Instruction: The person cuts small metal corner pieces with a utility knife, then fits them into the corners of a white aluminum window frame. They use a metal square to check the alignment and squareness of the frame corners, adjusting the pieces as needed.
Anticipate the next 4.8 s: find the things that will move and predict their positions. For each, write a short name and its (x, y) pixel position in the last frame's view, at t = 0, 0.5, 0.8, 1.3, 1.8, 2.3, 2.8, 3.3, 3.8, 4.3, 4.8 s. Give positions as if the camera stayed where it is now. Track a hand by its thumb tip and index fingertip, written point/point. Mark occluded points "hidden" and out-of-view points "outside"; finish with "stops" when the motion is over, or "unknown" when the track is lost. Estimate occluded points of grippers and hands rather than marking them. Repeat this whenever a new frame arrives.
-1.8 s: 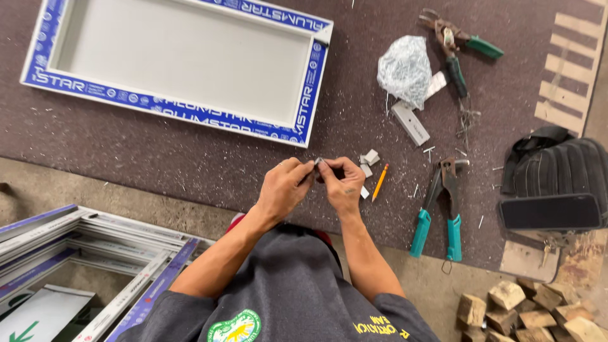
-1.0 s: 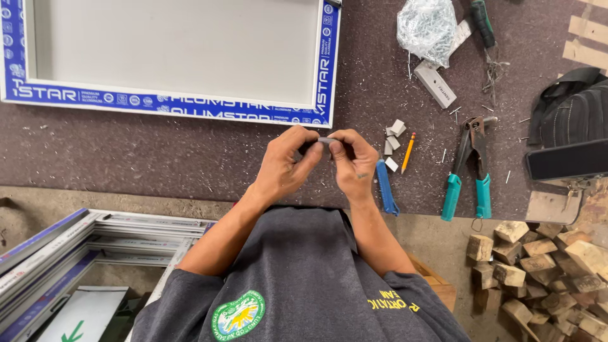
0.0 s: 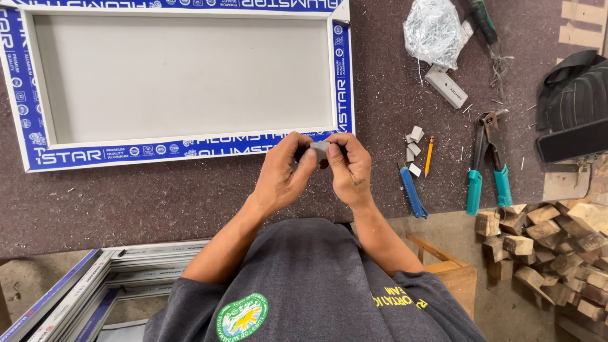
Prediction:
blue utility knife: (412, 192) (412, 192) (412, 192) (412, 192) (400, 169) (368, 175) (359, 172) (356, 173) (352, 175) (352, 178) (387, 171)
small gray corner piece: (320, 149) (329, 160) (340, 162) (370, 155) (363, 158) (365, 158) (364, 157) (362, 158) (361, 161) (360, 161) (364, 158)
left hand: (314, 152)/(312, 149) (333, 162)/(329, 161) (344, 167)/(340, 165) (368, 158)/(368, 150) (361, 156)/(353, 159) (362, 156)/(355, 162) (362, 157)/(355, 162) (361, 157)/(353, 162) (360, 157)/(351, 163) (357, 158)/(350, 164) (364, 155)/(358, 157)
right hand: (331, 144)/(325, 145) (338, 149)/(327, 158) (349, 149)/(338, 159) (372, 160)/(374, 153) (397, 177)/(414, 162) (381, 184)/(389, 168) (373, 183)/(381, 161) (372, 183)/(380, 162) (367, 188)/(375, 166) (365, 195)/(374, 171) (395, 171)/(411, 162)

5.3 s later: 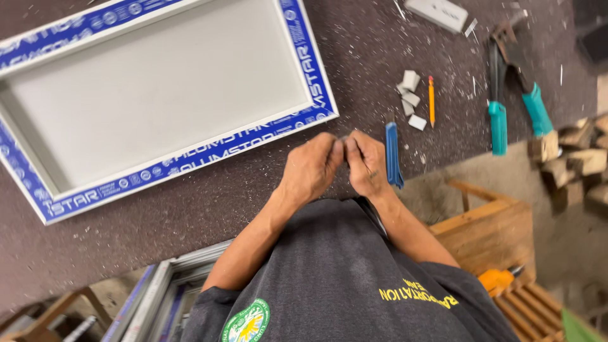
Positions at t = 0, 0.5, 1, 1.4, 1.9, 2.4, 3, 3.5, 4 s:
small gray corner piece: (344, 143) (325, 135) (324, 118) (326, 119) (332, 124) (337, 123) hidden hidden hidden
small gray cut strip: hidden (237, 145) (276, 101) (276, 102) (276, 103) (281, 101) (262, 103) (269, 106) (272, 103)
left hand: (343, 144)/(335, 146) (241, 148)/(241, 137) (270, 99)/(273, 99) (269, 100)/(276, 101) (275, 123)/(276, 96) (284, 119)/(277, 101) (267, 135)/(251, 102) (264, 131)/(258, 121) (267, 136)/(259, 111)
right hand: (349, 139)/(344, 150) (325, 135)/(324, 128) (323, 120)/(325, 116) (324, 119)/(327, 114) (330, 124)/(332, 117) (335, 120)/(337, 113) (267, 96)/(266, 93) (275, 103)/(270, 98) (281, 95)/(272, 96)

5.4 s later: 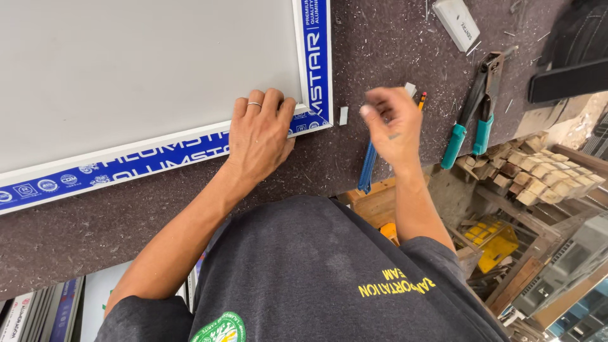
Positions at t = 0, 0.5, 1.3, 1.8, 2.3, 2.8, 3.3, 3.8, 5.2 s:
small gray corner piece: (344, 116) (336, 97) (314, 87) (302, 82) (301, 89) (298, 87) (296, 84) hidden hidden
left hand: (284, 137)/(287, 105) (287, 135)/(290, 105) (299, 91)/(293, 85) (299, 86)/(296, 74) (299, 90)/(294, 81) (298, 91)/(295, 83) (293, 88)/(293, 78) (294, 87)/(292, 79) (293, 88)/(285, 64)
right hand: (365, 109)/(370, 96) (332, 104)/(340, 88) (319, 100)/(334, 70) (309, 103)/(334, 66) (308, 99)/(344, 52) (306, 98)/(339, 51) (306, 101)/(333, 58) (305, 102)/(329, 64) (310, 113)/(329, 83)

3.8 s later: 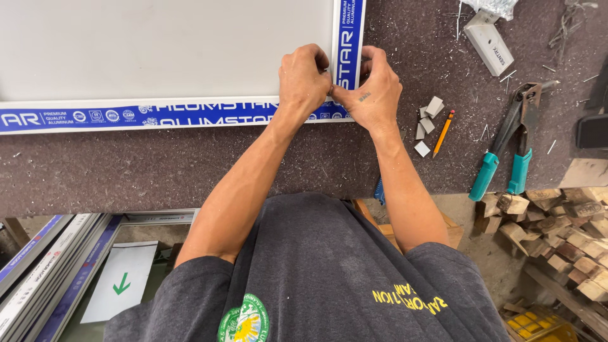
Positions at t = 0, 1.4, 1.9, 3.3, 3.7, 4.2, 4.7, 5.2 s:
metal try square: (488, 44) (488, 44) (488, 44) (264, 103) (267, 99) (270, 107) (267, 105) (260, 82)
left hand: (325, 72)/(324, 64) (323, 72)/(319, 51) (313, 103)/(311, 78) (226, 70)/(219, 64) (238, 55)/(229, 51) (243, 64)/(232, 62) (246, 60)/(234, 59) (235, 43)/(227, 37)
right hand: (333, 85)/(359, 52) (335, 96)/(357, 70) (490, 52)/(557, 21) (347, 52)/(353, 62) (348, 55)/(354, 64) (350, 53)/(354, 64) (348, 52)/(354, 64) (346, 46)/(352, 55)

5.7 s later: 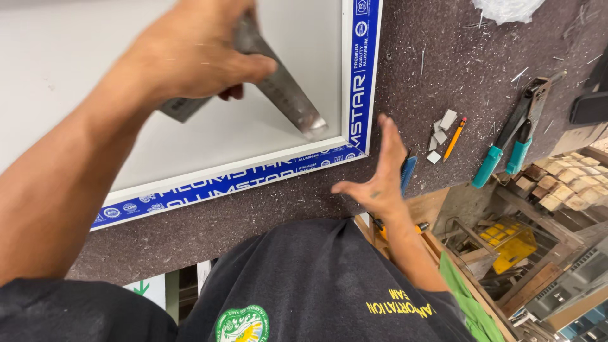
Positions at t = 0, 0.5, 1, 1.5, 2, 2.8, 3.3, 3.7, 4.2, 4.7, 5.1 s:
metal try square: (271, 78) (296, 83) (300, 85) (311, 84) (320, 81) (297, 219) (293, 213) (274, 223) (274, 223) (284, 205) (313, 227)
small gray corner piece: hidden hidden hidden hidden hidden (443, 101) (453, 115) (321, 19) outside outside outside
left hand: (268, 59)/(251, 41) (300, 62)/(288, 48) (302, 70)/(288, 56) (310, 69)/(298, 54) (325, 62)/(319, 38) (282, 218)/(274, 207) (285, 207)/(267, 198) (265, 132)/(257, 118) outside outside outside
right hand: (331, 191)/(391, 121) (326, 171)/(380, 127) (324, 169)/(382, 127) (324, 166)/(380, 128) (322, 168)/(378, 128) (430, 109)/(447, 95) (448, 113)/(454, 111) (311, 26)/(318, 20) (317, 200)/(324, 184) (306, 210)/(309, 193) (328, 218)/(325, 215)

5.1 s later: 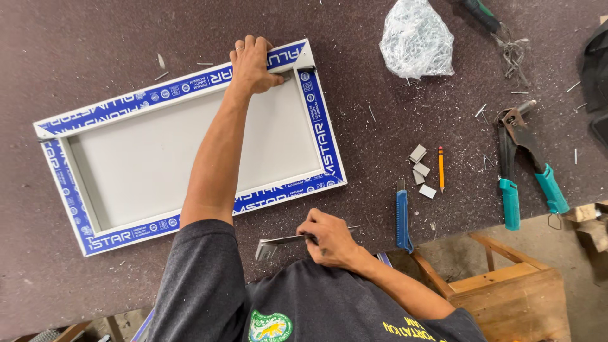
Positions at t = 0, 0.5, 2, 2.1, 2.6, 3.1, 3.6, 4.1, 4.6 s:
metal try square: (288, 240) (294, 223) (241, 151) (236, 142) (227, 137) (224, 130) stops
small gray corner piece: (286, 76) (259, 78) hidden hidden hidden hidden hidden hidden hidden
left hand: (283, 82)/(270, 50) (253, 82)/(242, 52) (218, 123)/(206, 65) (218, 125)/(206, 63) (217, 126)/(206, 65) (217, 118)/(204, 71) (216, 115)/(203, 73) (218, 120)/(201, 71) (216, 114)/(197, 69)
right hand: (306, 238)/(301, 233) (318, 220)/(312, 221) (231, 143)/(247, 125) (225, 136)/(240, 122) (218, 133)/(230, 118) (217, 128)/(230, 117) (220, 126)/(234, 114) (221, 128)/(235, 115) (216, 124)/(232, 110)

